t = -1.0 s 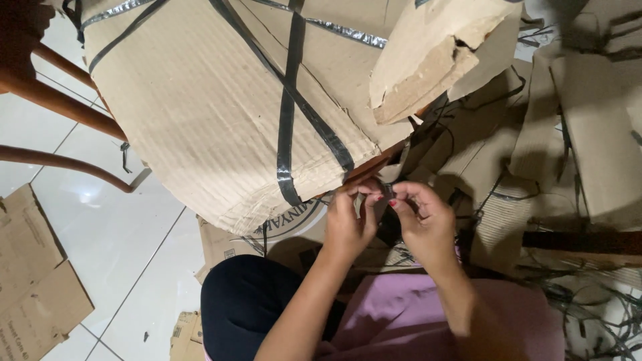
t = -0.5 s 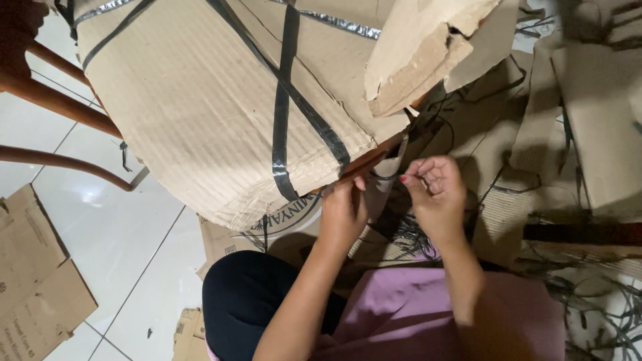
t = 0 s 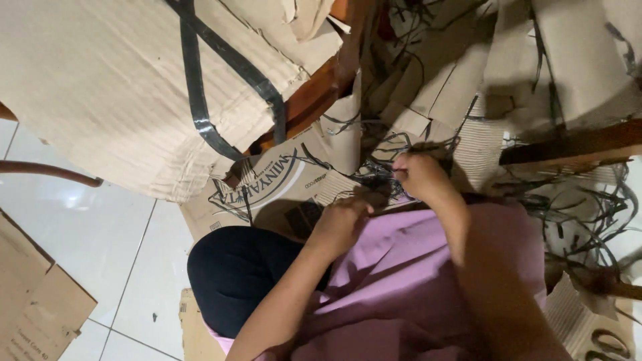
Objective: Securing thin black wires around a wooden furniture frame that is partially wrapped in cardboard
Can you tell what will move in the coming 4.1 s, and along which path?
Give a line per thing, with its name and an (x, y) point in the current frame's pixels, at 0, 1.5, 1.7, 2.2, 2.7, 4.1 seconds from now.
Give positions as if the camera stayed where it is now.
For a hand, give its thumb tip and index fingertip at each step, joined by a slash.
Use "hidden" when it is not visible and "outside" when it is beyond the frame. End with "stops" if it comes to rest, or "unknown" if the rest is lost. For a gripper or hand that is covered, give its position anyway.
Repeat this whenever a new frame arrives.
thin black tie strip: (389, 172) (390, 152) (389, 129) (365, 122) (373, 124) (348, 161)
left hand: (370, 217)/(370, 211) (332, 158)/(338, 152) (311, 152)/(309, 148) (319, 125)/(325, 122) (314, 126)/(313, 123) (351, 161)/(359, 156)
right hand: (397, 173)/(395, 169) (439, 152)/(431, 148) (441, 133)/(437, 130) (378, 120)/(377, 124) (379, 125)/(384, 138) (357, 161)/(351, 158)

